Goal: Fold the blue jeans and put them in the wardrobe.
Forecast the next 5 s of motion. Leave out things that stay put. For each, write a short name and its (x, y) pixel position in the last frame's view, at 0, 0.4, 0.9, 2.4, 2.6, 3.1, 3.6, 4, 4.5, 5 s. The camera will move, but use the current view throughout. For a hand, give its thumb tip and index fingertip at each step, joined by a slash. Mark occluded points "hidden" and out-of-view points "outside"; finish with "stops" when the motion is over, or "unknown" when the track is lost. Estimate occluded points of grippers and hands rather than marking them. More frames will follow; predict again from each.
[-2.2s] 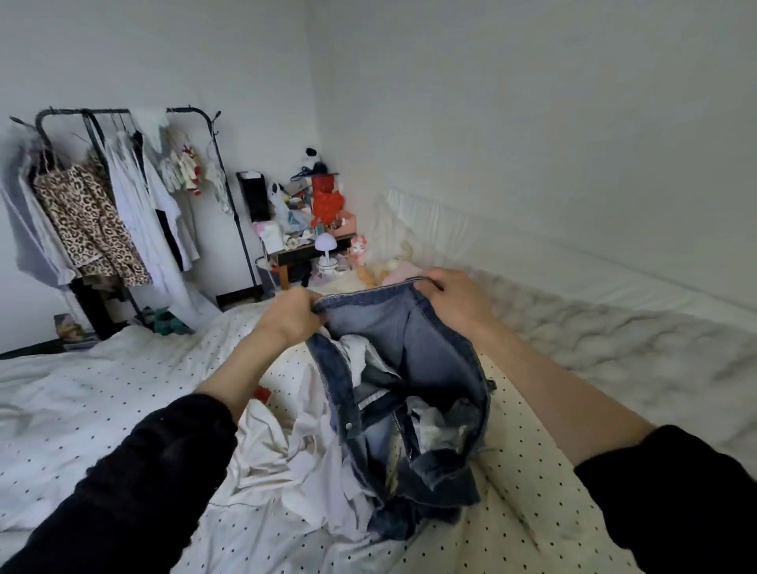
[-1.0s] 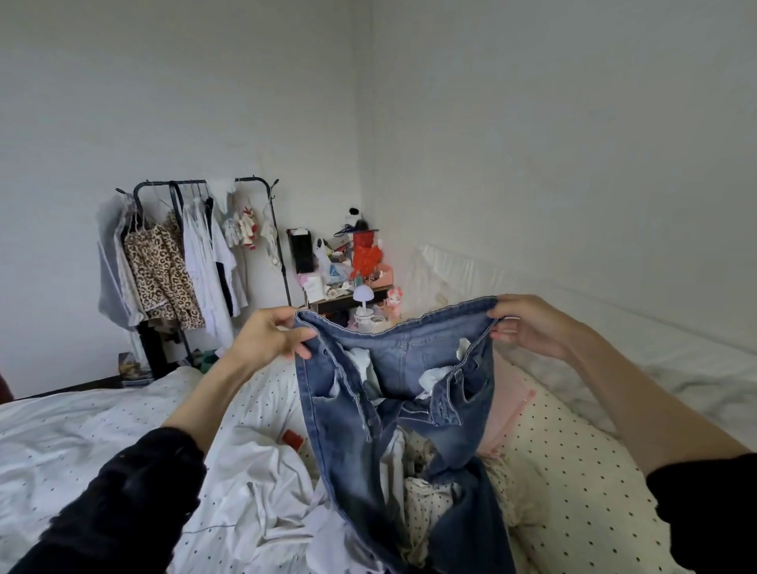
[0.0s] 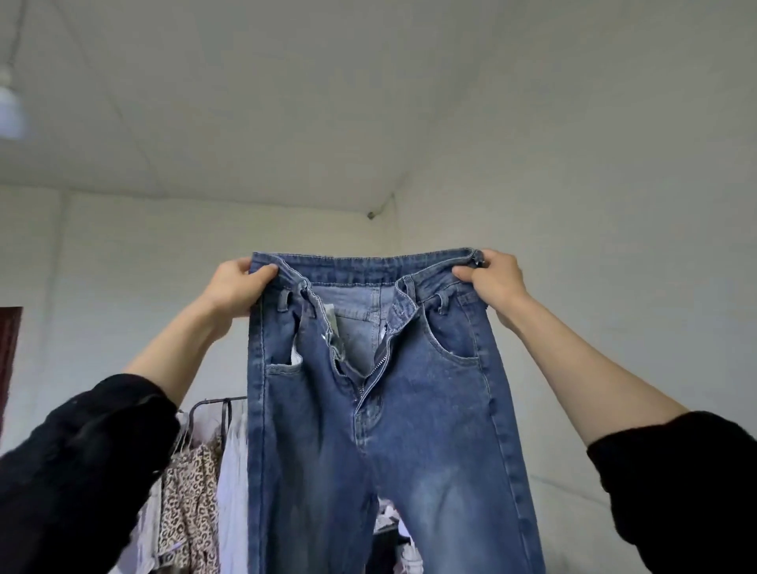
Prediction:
blue jeans: (384, 438) outside outside outside outside outside outside outside outside outside
left hand: (277, 262)/(282, 269) (238, 499)/(234, 508) outside outside outside outside outside outside (292, 443)/(288, 425) (231, 512)/(218, 568)
right hand: (451, 272)/(453, 263) (417, 460)/(422, 462) outside outside outside outside outside (369, 559)/(355, 516) (336, 516)/(329, 503) (319, 558)/(331, 573)

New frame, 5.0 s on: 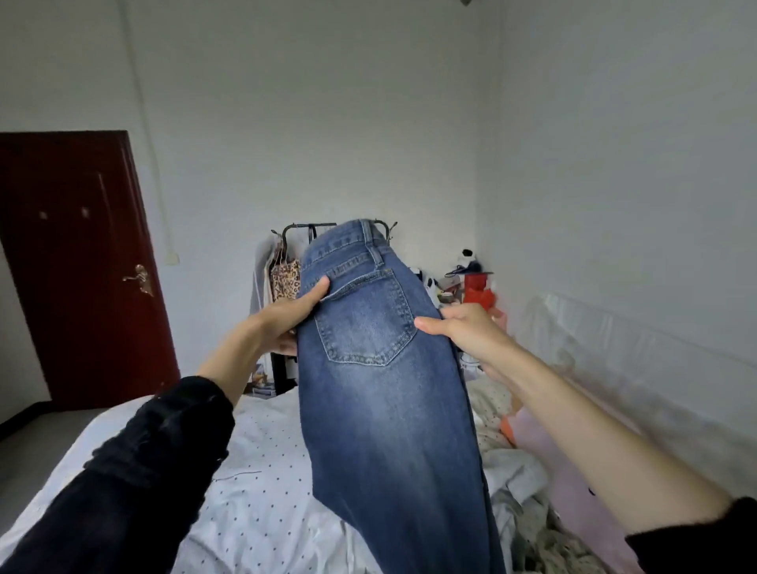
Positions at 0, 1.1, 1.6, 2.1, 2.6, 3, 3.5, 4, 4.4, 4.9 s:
blue jeans: (396, 414) (393, 519) (355, 540) (243, 410) (199, 392) (231, 508) outside outside outside outside
left hand: (334, 279)/(327, 319) (318, 387)/(319, 348) (271, 402)/(267, 390) (152, 276)/(140, 269) (132, 294)/(114, 293) (162, 456)/(138, 461) outside outside outside outside
right hand: (412, 322)/(421, 336) (419, 378)/(423, 350) (376, 391)/(379, 394) (268, 266)/(260, 266) (245, 283)/(245, 276) (285, 414)/(281, 414) outside outside outside outside

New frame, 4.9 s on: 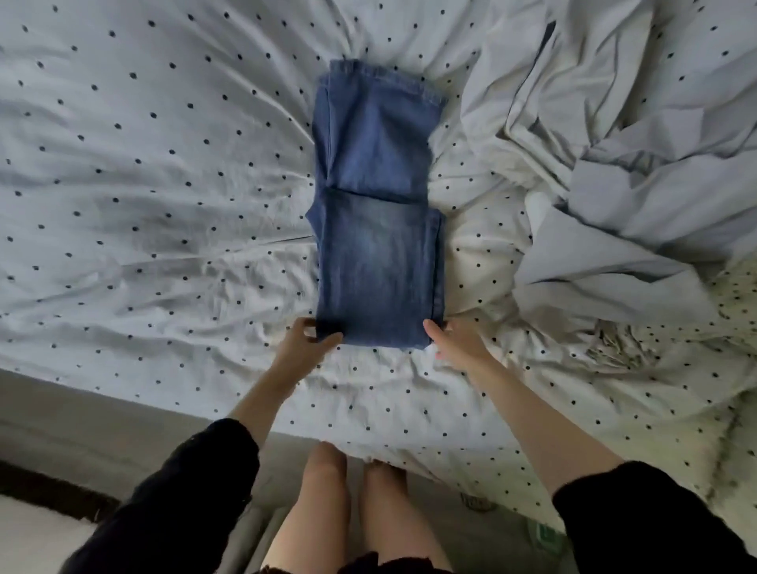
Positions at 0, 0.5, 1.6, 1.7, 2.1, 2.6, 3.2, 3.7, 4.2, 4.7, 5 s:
blue jeans: (376, 219) (378, 225) (386, 180) (385, 185) (393, 185) (404, 267) (404, 269) (402, 272) (403, 271) (411, 269) (403, 268)
left hand: (341, 335)/(327, 328) (342, 324)/(340, 336) (340, 215)/(321, 204) (341, 210)/(312, 209) (373, 185)/(357, 195) (377, 302)/(369, 312) (353, 200)/(350, 235) (345, 225)/(348, 257) (323, 238)/(322, 263) (374, 223)/(352, 239) (349, 243)/(342, 257)
right hand: (424, 322)/(429, 340) (418, 325)/(424, 334) (431, 219)/(435, 224) (433, 228)/(440, 240) (434, 227)/(441, 235) (456, 285)/(473, 293) (453, 293)/(463, 302) (459, 295)/(471, 297) (434, 291)/(453, 311) (432, 312)/(440, 322) (447, 303)/(454, 305)

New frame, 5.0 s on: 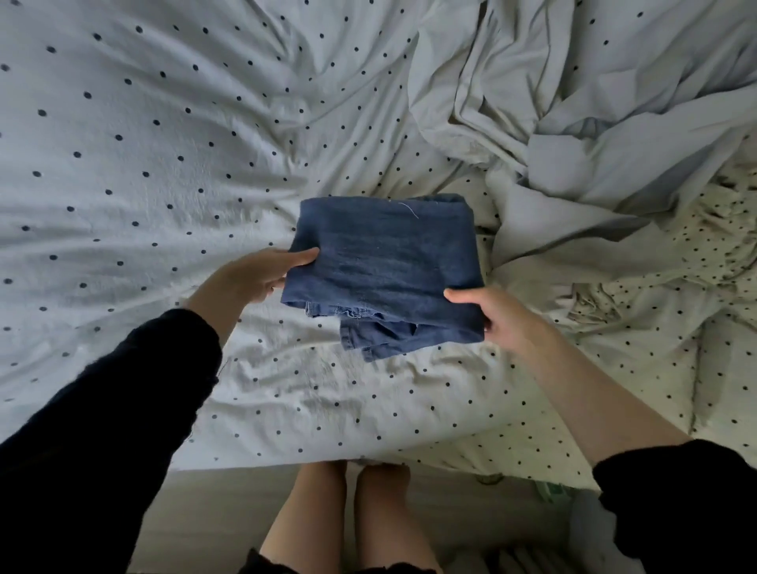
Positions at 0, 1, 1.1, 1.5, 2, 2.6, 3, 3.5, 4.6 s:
left hand: (323, 254)/(318, 271) outside outside unknown

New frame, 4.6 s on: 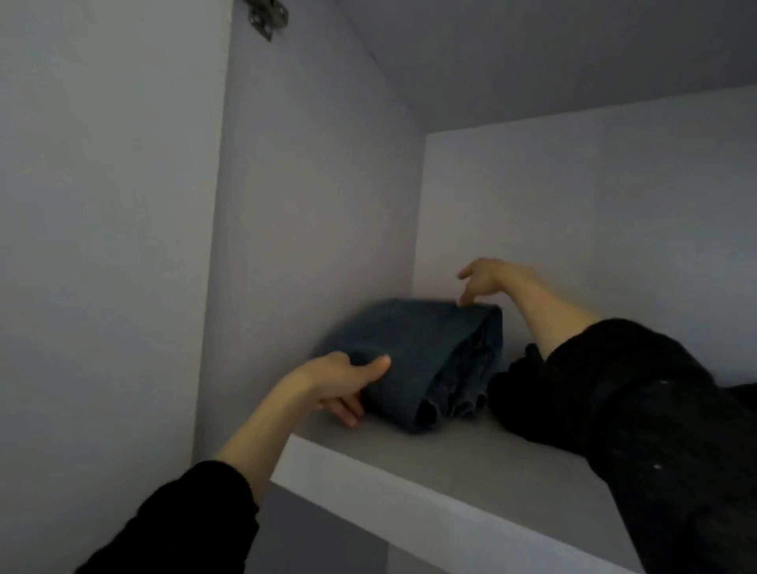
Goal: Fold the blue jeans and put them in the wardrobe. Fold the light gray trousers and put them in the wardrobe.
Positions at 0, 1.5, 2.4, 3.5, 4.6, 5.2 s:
blue jeans: (414, 359) (374, 506) hidden hidden hidden hidden
right hand: (454, 305)/(459, 277) outside unknown

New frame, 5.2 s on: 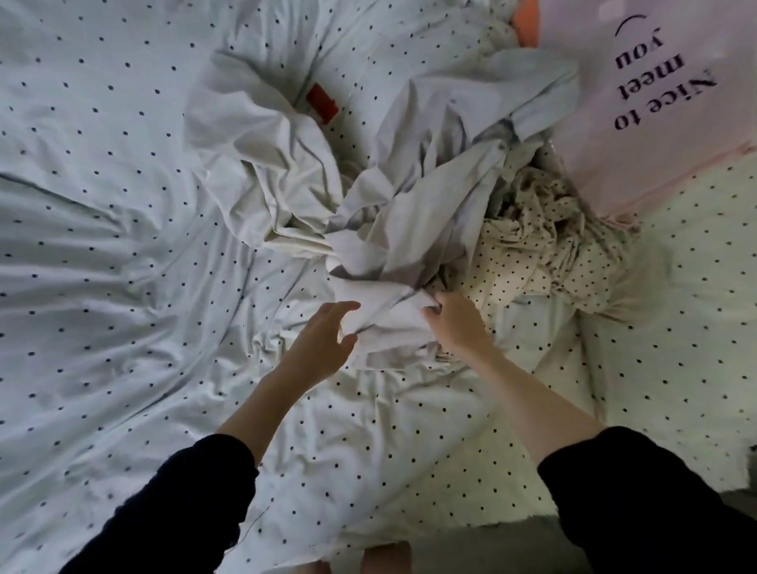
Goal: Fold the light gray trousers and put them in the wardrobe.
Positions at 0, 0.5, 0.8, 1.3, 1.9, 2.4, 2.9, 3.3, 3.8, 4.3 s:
light gray trousers: (426, 207) (422, 209) (419, 210) (442, 264) (437, 256) (440, 271) (413, 295) (410, 295) (393, 335) (373, 349)
left hand: (352, 333)/(356, 302) (375, 363)/(375, 355) (360, 380)/(360, 370) (328, 431)/(340, 410) (341, 390)/(358, 384) (372, 308)/(339, 272) (405, 399)/(395, 346) (373, 348)/(375, 333) (342, 307)/(325, 263) (253, 351)/(282, 308)
right hand: (427, 305)/(434, 321) (442, 360)/(432, 345) (398, 260)/(398, 225) (472, 413)/(479, 425) (407, 230)/(426, 231) (385, 369)/(389, 389) (466, 308)/(471, 296) (469, 262)/(470, 245) (386, 384)/(358, 377) (400, 297)/(405, 278)

